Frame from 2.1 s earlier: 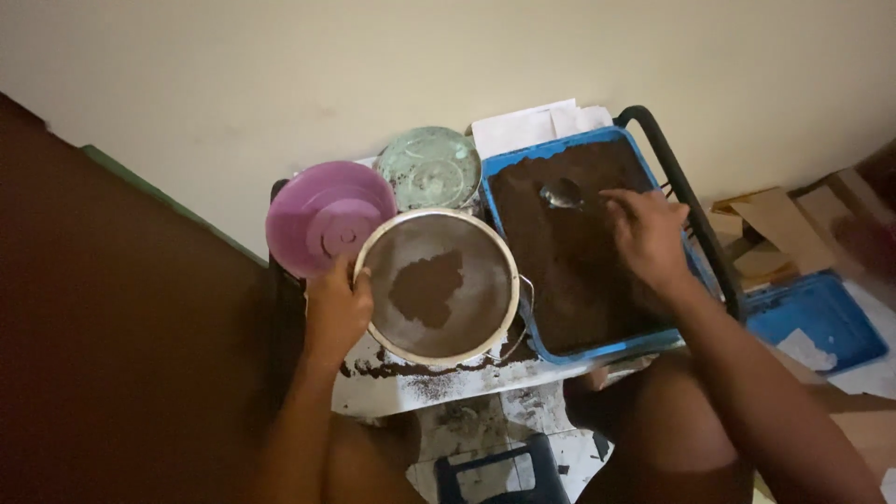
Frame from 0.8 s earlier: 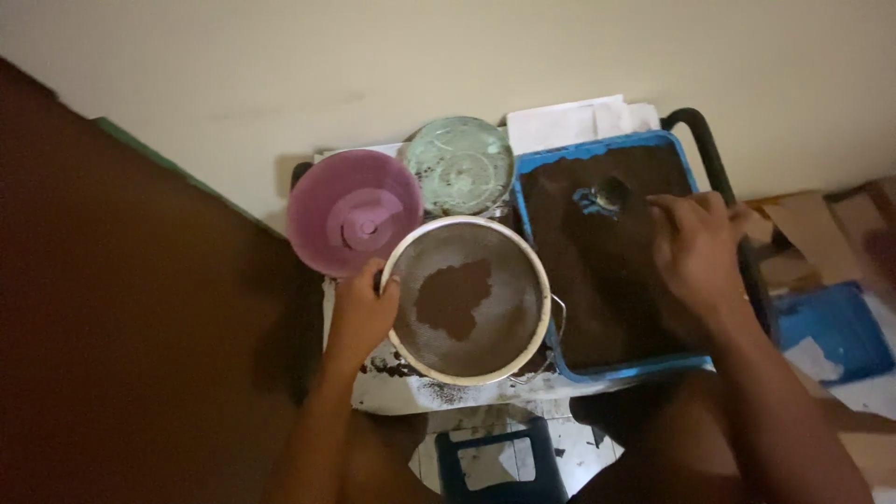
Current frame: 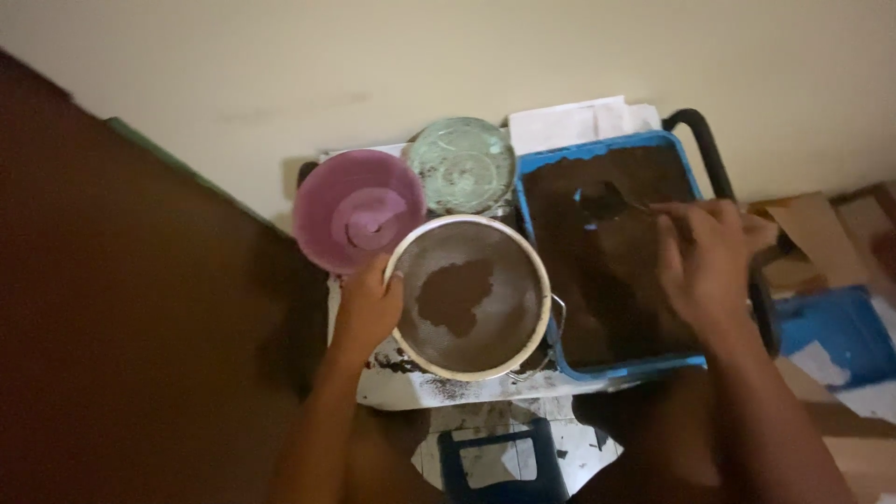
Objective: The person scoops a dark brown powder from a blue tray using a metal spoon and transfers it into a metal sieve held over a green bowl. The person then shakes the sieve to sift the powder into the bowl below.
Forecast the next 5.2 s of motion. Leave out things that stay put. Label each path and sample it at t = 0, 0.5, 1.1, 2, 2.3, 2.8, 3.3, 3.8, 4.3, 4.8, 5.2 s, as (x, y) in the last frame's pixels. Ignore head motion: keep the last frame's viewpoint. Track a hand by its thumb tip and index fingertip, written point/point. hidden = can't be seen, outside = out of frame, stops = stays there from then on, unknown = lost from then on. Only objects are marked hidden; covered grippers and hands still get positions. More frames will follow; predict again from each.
metal spoon: (645, 207) (625, 207) (650, 210) (637, 219) (646, 213) (615, 217) (649, 204) (649, 205) (649, 207) (649, 210) (632, 219)
left hand: (396, 279)/(399, 259) (391, 277)/(394, 263) (397, 277)/(397, 258) (397, 277)/(397, 250) (394, 277)/(400, 255) (390, 280)/(394, 268) (393, 274)/(394, 250) (395, 274)/(395, 248) (394, 274)/(392, 245) stops
right hand: (662, 228)/(657, 208) (663, 239)/(655, 222) (660, 209)/(659, 207) (653, 213)/(652, 216) (667, 218)/(665, 208) (651, 247)/(640, 230) (666, 216)/(657, 206) (663, 209)/(652, 209) (665, 213)/(654, 209) (667, 209)/(656, 206) (650, 217)/(645, 214)

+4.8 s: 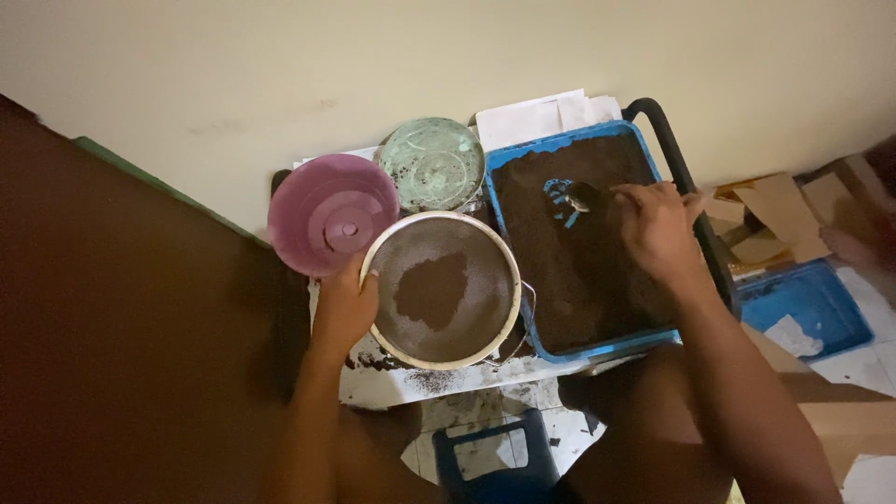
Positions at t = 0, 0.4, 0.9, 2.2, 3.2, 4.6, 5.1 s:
metal spoon: (610, 197) (596, 208) (584, 208) (600, 206) (547, 221) (557, 200) (457, 277)
left hand: (371, 275)/(369, 249) (370, 275)/(368, 243) (370, 274)/(373, 254) (374, 274)/(377, 269) (373, 276)/(369, 254) (368, 280)/(370, 272) (370, 278)/(369, 258)
right hand: (627, 196)/(617, 194) (612, 205)/(608, 202) (602, 225)/(595, 207) (612, 200)/(610, 201) (551, 223)/(551, 222) (591, 212)/(580, 199) (489, 290)/(477, 283)

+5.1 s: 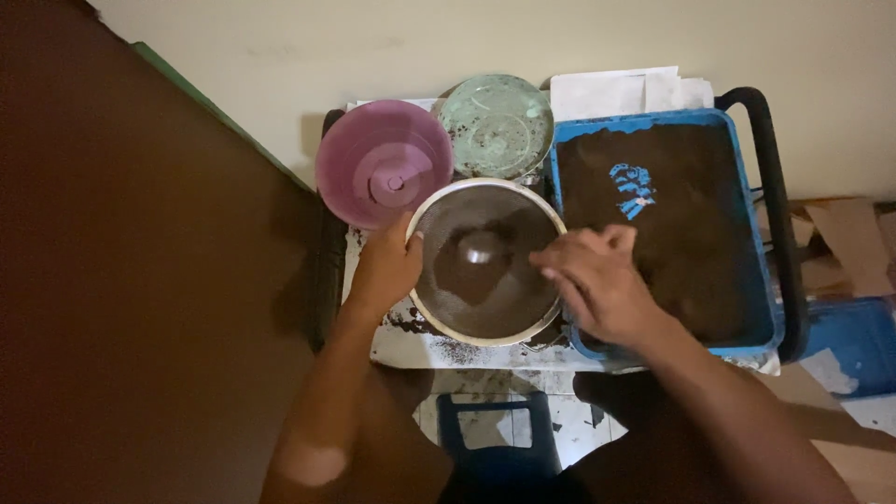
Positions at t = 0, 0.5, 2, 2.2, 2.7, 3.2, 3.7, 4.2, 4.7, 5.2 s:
metal spoon: (515, 252) (511, 246) (683, 187) (667, 188) (677, 197) (669, 279) (665, 358) (734, 377) (792, 313) (718, 307)
round metal sieve: (487, 262) (489, 262) (487, 258) (489, 260) (488, 257) (516, 298) (501, 265) stops
left hand: (417, 235)/(417, 213) (419, 234)/(416, 214) (424, 227)/(421, 209) (424, 225)/(421, 207) (423, 220)/(421, 201) (446, 266)/(416, 238) (456, 378)/(418, 358) (406, 471)/(379, 438) (452, 371)/(426, 332) (418, 374)/(392, 344)
right hand: (548, 273)/(534, 263) (549, 286)/(530, 274) (700, 191)/(690, 184) (680, 200)/(675, 190) (696, 207)/(688, 202) (699, 315)/(679, 297) (698, 392)/(693, 379) (794, 456)/(770, 405) (840, 389)/(843, 357) (768, 360)/(757, 334)

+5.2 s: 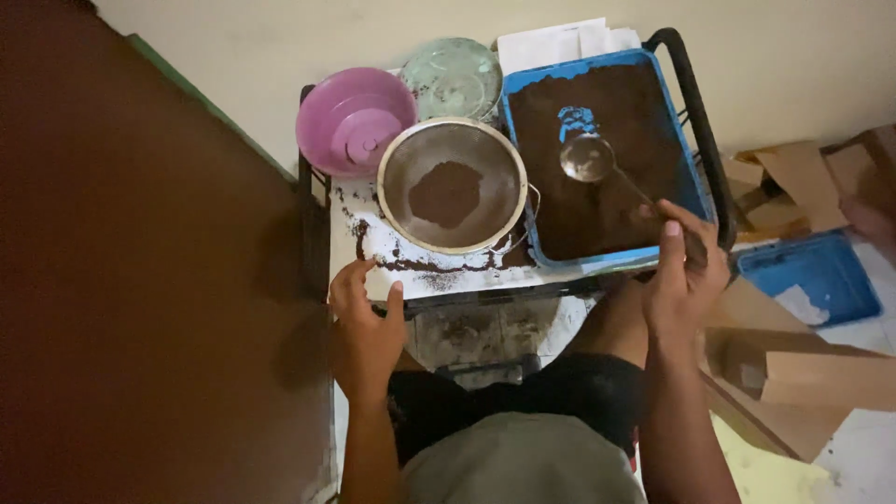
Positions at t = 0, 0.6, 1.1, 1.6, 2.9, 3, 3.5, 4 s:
metal spoon: (631, 188) (600, 162) (678, 171) (668, 158) (601, 135) (619, 136) (644, 155) (614, 167)
left hand: (399, 286)/(374, 265) (407, 322)/(381, 301) (422, 255)/(390, 235) (414, 253)/(375, 220) (409, 236)/(388, 209) (412, 241)/(396, 211) stops
right hand: (672, 222)/(663, 203) (639, 190)/(631, 173) (709, 209)/(703, 190) (687, 187)/(687, 169) (625, 190)/(623, 167) (643, 195)/(642, 168) (651, 182)/(654, 162) (629, 186)/(628, 174)

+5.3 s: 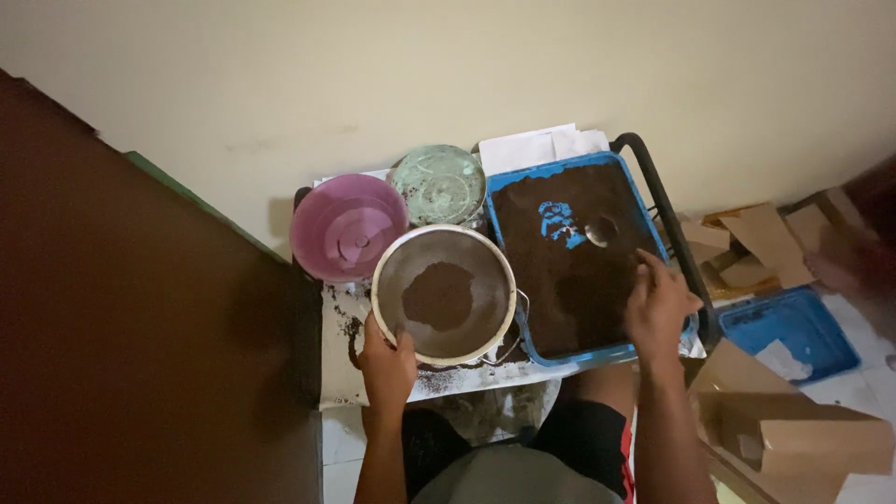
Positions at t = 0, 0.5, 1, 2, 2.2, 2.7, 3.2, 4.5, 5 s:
metal spoon: (626, 248) (593, 248) (578, 256) (601, 250) (600, 251) (604, 246) (619, 242) (606, 255) (619, 248)
right hand: (642, 267)/(636, 253) (609, 267)/(602, 255) (594, 293)/(590, 270) (635, 262)/(631, 256) (642, 254)/(631, 260) (642, 242)/(626, 259) (645, 249)/(647, 257) (640, 253)/(640, 268) (640, 254)/(647, 262)

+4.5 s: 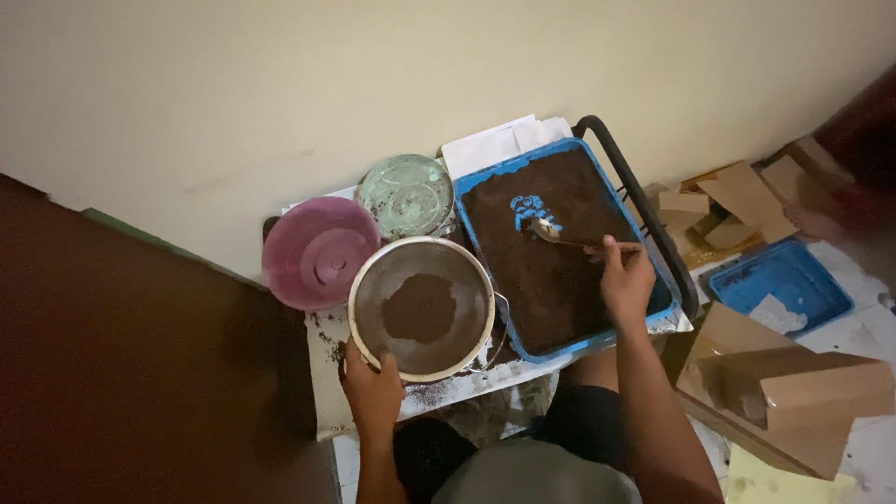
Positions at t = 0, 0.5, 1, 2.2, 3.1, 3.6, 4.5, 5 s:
metal spoon: (577, 244) (588, 235) (504, 269) (576, 252) stops
round metal sieve: (421, 308) (421, 309) (420, 309) (424, 309) (440, 301) (433, 315) (445, 294) (440, 304)
left hand: (386, 360)/(366, 330) (385, 359)/(368, 329) (383, 359)/(363, 330) (378, 355)/(362, 332) (319, 354)/(305, 303) (319, 353)/(308, 302) (417, 375)/(402, 360) (319, 365)/(299, 324)
right hand: (609, 238)/(612, 253) (609, 239)/(618, 246) (531, 298)/(534, 289) (481, 299)/(493, 285) (499, 313)/(493, 294) (491, 322)/(488, 298) (497, 313)/(494, 301) (495, 324)/(495, 301)

